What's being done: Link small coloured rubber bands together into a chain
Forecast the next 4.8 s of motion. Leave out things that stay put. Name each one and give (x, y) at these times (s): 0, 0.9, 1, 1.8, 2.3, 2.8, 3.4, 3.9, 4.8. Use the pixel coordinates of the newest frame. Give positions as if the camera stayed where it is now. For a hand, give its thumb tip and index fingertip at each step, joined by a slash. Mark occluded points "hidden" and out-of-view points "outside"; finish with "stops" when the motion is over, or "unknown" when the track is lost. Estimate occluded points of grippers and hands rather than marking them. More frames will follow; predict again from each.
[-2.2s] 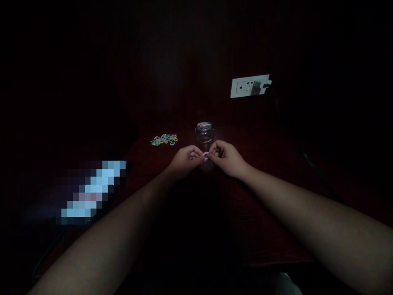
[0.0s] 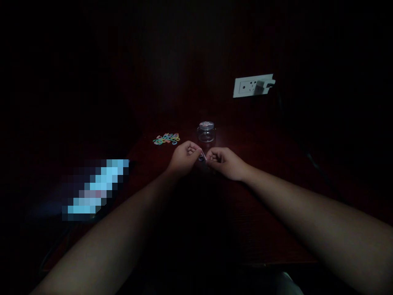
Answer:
left hand: (202, 150)/(200, 151) (207, 155)/(206, 157) (207, 156)/(206, 158) (202, 160)/(202, 163) (201, 158)/(197, 162) (204, 159)/(205, 157) (207, 158)/(208, 157) (207, 158)/(208, 156) (209, 157)/(205, 156)
right hand: (205, 163)/(207, 164) (211, 156)/(212, 158) (213, 158)/(212, 160) (214, 157)/(214, 160) (213, 159)/(214, 162) (212, 153)/(213, 155) (212, 153)/(214, 154) (211, 156)/(213, 154) (209, 154)/(213, 156)

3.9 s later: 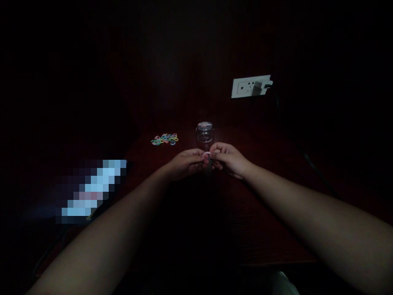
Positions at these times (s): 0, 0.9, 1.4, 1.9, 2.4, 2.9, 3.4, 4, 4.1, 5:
left hand: (206, 158)/(207, 157) (208, 158)/(204, 156) (209, 158)/(202, 156) (209, 158)/(203, 157) (208, 157)/(204, 157) (207, 157)/(202, 157) (208, 158)/(203, 157) (211, 158)/(206, 157) (211, 158)/(206, 157) (201, 151)/(199, 153)

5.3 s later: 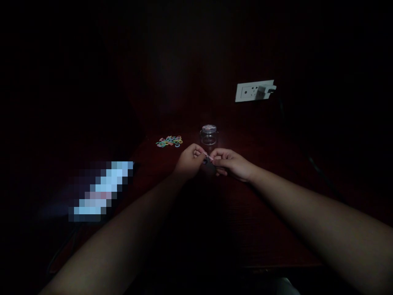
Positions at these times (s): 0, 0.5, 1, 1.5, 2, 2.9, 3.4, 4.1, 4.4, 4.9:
left hand: (206, 154)/(204, 154) (213, 159)/(210, 158) (208, 155)/(205, 156) (209, 159)/(209, 160) stops
right hand: (212, 163)/(213, 162) (214, 156)/(217, 157) (214, 159)/(215, 159) (215, 155)/(218, 157) (214, 156)/(217, 158) stops

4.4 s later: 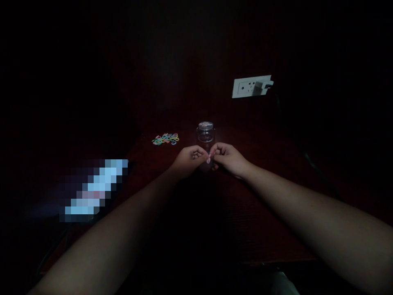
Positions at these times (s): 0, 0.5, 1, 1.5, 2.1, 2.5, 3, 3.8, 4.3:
left hand: (210, 157)/(208, 158) (207, 156)/(206, 157) (203, 154)/(203, 155) (204, 154)/(204, 154) (208, 153)/(205, 154) (207, 153)/(205, 154) (205, 151)/(202, 152) (207, 153)/(206, 151) (210, 156)/(207, 153)

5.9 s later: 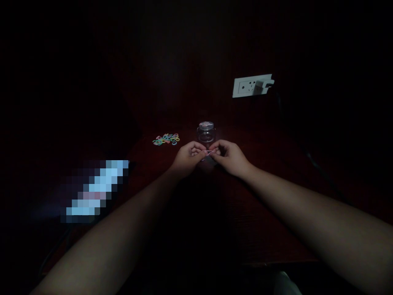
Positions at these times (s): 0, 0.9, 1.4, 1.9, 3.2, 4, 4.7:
pink rubber band: (208, 152) (209, 153) (208, 155) (208, 155) (196, 149) (209, 167) (188, 163)
left hand: (208, 153)/(205, 152) (209, 157)/(208, 156) (207, 157)/(205, 156) (208, 157)/(206, 156) (195, 151)/(193, 150) (209, 166)/(208, 168) (189, 157)/(188, 158)

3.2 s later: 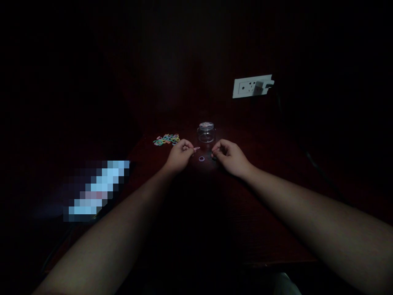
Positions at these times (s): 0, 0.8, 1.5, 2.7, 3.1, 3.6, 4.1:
pink rubber band: (196, 149) (209, 167) (189, 163) (191, 160) stops
left hand: (195, 151)/(193, 150) (209, 167)/(208, 168) (189, 157)/(188, 158) (190, 155)/(189, 155) (194, 162)/(193, 160) (192, 158)/(191, 159) (179, 148)/(180, 145)
right hand: (214, 152)/(213, 152) (215, 152)/(214, 152) (215, 151)/(214, 151) (208, 164)/(206, 149) (215, 161)/(211, 153) (217, 157)/(211, 156) (223, 150)/(217, 151)

